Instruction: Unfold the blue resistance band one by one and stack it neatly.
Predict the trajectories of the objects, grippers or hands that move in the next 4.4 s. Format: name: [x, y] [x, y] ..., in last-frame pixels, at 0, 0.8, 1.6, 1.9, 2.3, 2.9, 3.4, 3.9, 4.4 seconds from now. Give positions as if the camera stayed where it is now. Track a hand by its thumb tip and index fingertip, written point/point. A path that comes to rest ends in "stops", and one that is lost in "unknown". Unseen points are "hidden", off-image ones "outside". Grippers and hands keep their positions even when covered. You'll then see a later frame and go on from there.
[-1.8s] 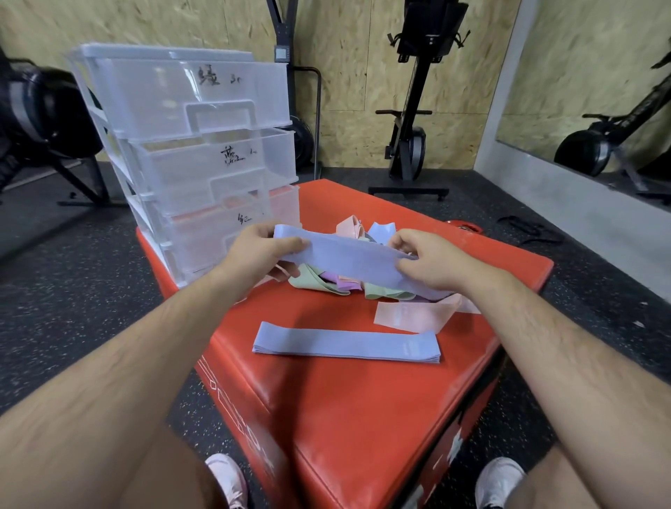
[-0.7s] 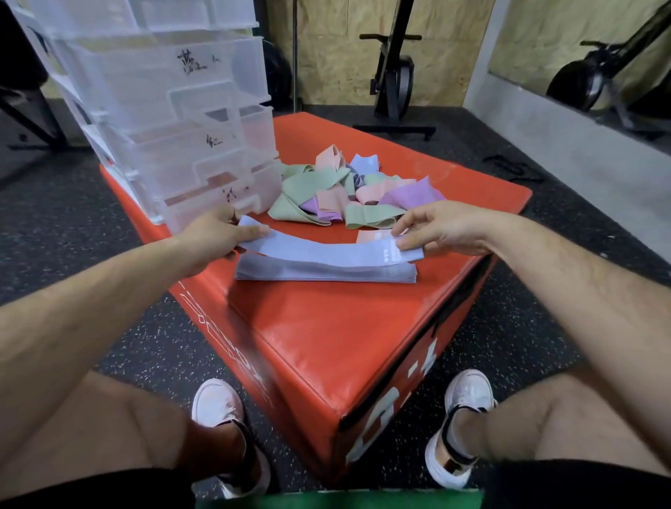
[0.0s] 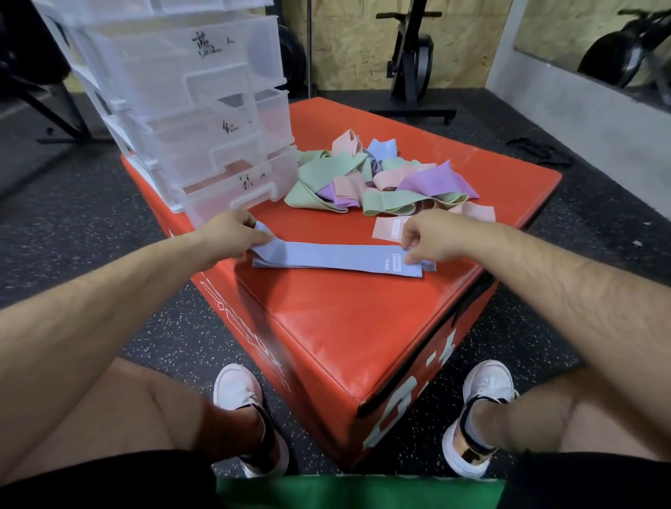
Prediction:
blue resistance band: [338, 256] [343, 254] [343, 253] [358, 248] stops
blue resistance band: [382, 150] [382, 150] [382, 150] [382, 150] [382, 150] [369, 153] [387, 52] [382, 155] [386, 109]
blue resistance band: hidden hidden hidden hidden hidden hidden [383, 78] [390, 199] [381, 205]
left hand: [269, 237]/[260, 236] [281, 256]/[278, 235] [306, 261]/[306, 242] [345, 204]/[343, 188] [366, 175]/[366, 157] [364, 175]/[363, 159] [362, 155]/[359, 135] [357, 152]/[350, 142] [392, 110]/[376, 55]
right hand: [406, 260]/[406, 250] [409, 249]/[400, 242] [392, 259]/[387, 241] [374, 191]/[369, 189] [390, 157]/[376, 144] [378, 148]/[370, 149] [402, 25]/[398, 24] [389, 138]/[389, 142] [389, 93]/[381, 96]

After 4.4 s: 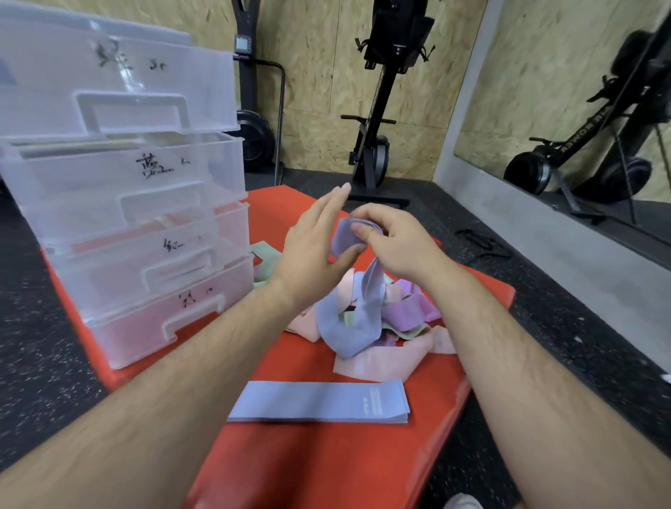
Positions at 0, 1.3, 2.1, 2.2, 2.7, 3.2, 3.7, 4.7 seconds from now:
blue resistance band: [354, 244] [306, 386] [305, 411] stops
blue resistance band: [344, 331] [344, 331] [344, 331] [344, 331] [344, 331] [342, 308] [346, 280] [344, 300]
left hand: [360, 243]/[344, 190] [207, 366]/[210, 361] [227, 427]/[251, 380] [228, 424]/[252, 376] [292, 382]/[299, 345] [342, 328]/[343, 286] [332, 283]/[326, 264] [328, 284]/[331, 273]
right hand: [357, 226]/[348, 228] [401, 372]/[401, 366] [377, 435]/[365, 394] [377, 431]/[365, 389] [369, 355]/[362, 336] [360, 306]/[349, 291] [346, 272]/[343, 246] [361, 325]/[357, 297]

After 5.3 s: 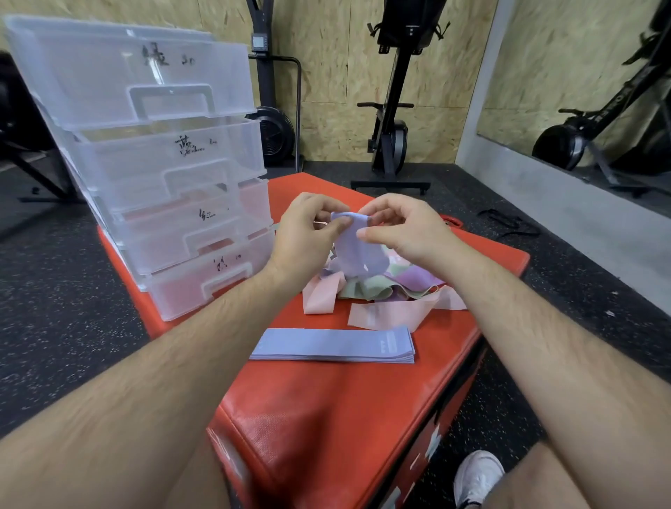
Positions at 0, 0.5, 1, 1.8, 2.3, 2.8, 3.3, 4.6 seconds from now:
blue resistance band: [355, 247] [339, 258] [304, 248] [321, 224] [315, 219] [315, 225] [320, 214] [317, 336]
left hand: [344, 216]/[348, 211] [322, 220]/[326, 210] [265, 213]/[270, 209] [267, 200]/[269, 195] [246, 200]/[249, 197] [241, 204]/[243, 202] [235, 197]/[235, 196] [233, 322]/[234, 315]
right hand: [362, 233]/[362, 219] [341, 237]/[336, 229] [323, 270]/[340, 262] [353, 232]/[364, 233] [355, 221]/[373, 223] [384, 245]/[386, 235] [403, 218]/[402, 201] [397, 327]/[391, 321]

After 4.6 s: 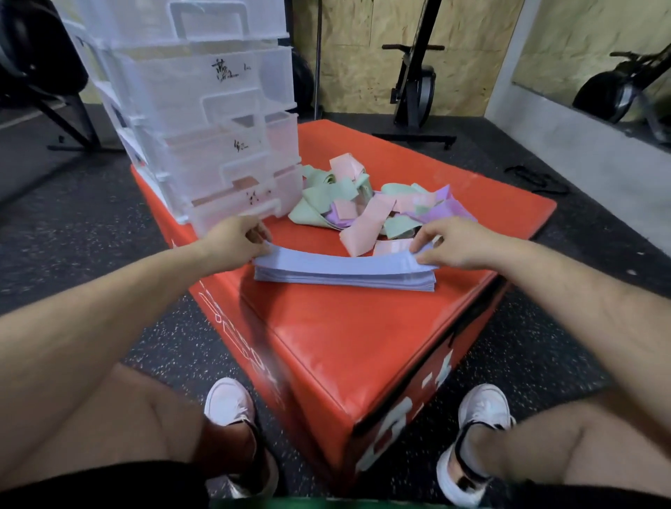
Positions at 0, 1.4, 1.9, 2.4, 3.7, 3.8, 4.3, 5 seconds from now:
blue resistance band: [344, 263] [364, 265] stops
pile of pastel resistance bands: [367, 205] [376, 198] [377, 200] [373, 197] [397, 201] [399, 202] [416, 186] [394, 202]
pink resistance band: [396, 248] [414, 223] [400, 196] hidden hidden hidden hidden hidden
left hand: [266, 250]/[267, 243] [361, 228]/[369, 226] [372, 202]/[361, 178] [366, 213]/[375, 211] [383, 214]/[383, 187] [393, 218]/[390, 192] [332, 140]/[342, 123] [382, 239]/[389, 208]
right hand: [420, 258]/[414, 252] [431, 224]/[428, 224] [422, 207]/[421, 193] [380, 208]/[366, 165] [411, 207]/[405, 185] [416, 203]/[411, 185] [456, 146]/[449, 126] [415, 232]/[401, 207]

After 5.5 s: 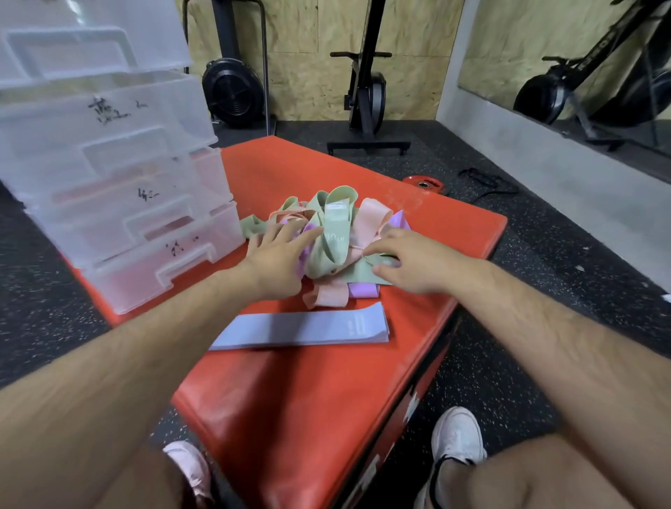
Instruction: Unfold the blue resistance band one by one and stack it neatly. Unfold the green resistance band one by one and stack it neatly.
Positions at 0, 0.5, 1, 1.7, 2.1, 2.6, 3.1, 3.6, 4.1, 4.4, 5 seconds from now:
stack of blue resistance bands: [299, 329] [327, 335] [328, 332] [321, 340] [296, 341] [296, 339] [305, 359] [299, 367] [296, 372] [224, 321] [120, 309]
left hand: [297, 268]/[319, 229] [319, 347]/[332, 329] [315, 345]/[331, 324] [277, 353]/[287, 325] [267, 343]/[267, 290] [286, 320]/[282, 310] [287, 360]/[293, 320] [284, 361]/[300, 311] [282, 357]/[288, 314] [225, 317]/[222, 298] [148, 310]/[145, 308]
right hand: [374, 267]/[361, 253] [373, 325]/[383, 318] [375, 325]/[380, 316] [329, 307]/[336, 300] [261, 306]/[280, 313] [324, 298]/[334, 299] [346, 357]/[340, 324] [344, 362]/[326, 326] [353, 352]/[357, 331] [296, 290]/[306, 260] [213, 274]/[195, 275]

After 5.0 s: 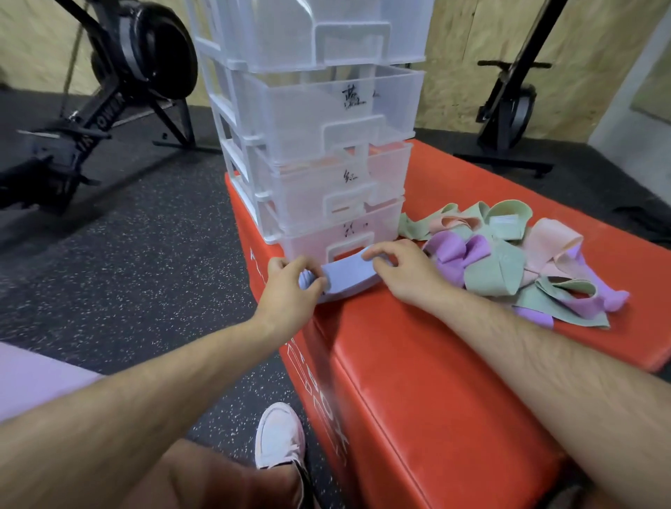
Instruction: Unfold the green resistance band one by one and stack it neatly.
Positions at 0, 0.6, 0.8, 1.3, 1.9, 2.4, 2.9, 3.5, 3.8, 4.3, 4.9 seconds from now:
stack of blue resistance bands: [344, 275] [348, 264] [359, 263] [393, 269] stops
green resistance band: [497, 268] [497, 268] [497, 268] [497, 268] [536, 253] [568, 229] [535, 278] [518, 270] [503, 310] [467, 353] [462, 352]
left hand: [324, 280]/[323, 278] [337, 287]/[334, 274] [344, 289]/[340, 277] [472, 283]/[465, 263] [483, 262]/[485, 265] [541, 202]/[523, 207] [531, 214]/[534, 185] [453, 217]/[448, 217] [401, 269]/[394, 267] [385, 323]/[368, 304] [415, 292]/[413, 293]
right hand: [378, 262]/[362, 259] [366, 284]/[351, 268] [369, 283]/[352, 264] [496, 276]/[485, 258] [531, 274]/[511, 249] [568, 195]/[558, 187] [524, 234]/[554, 190] [522, 293]/[515, 279] [563, 336]/[568, 328] [568, 378]/[565, 359] [563, 314]/[560, 313]

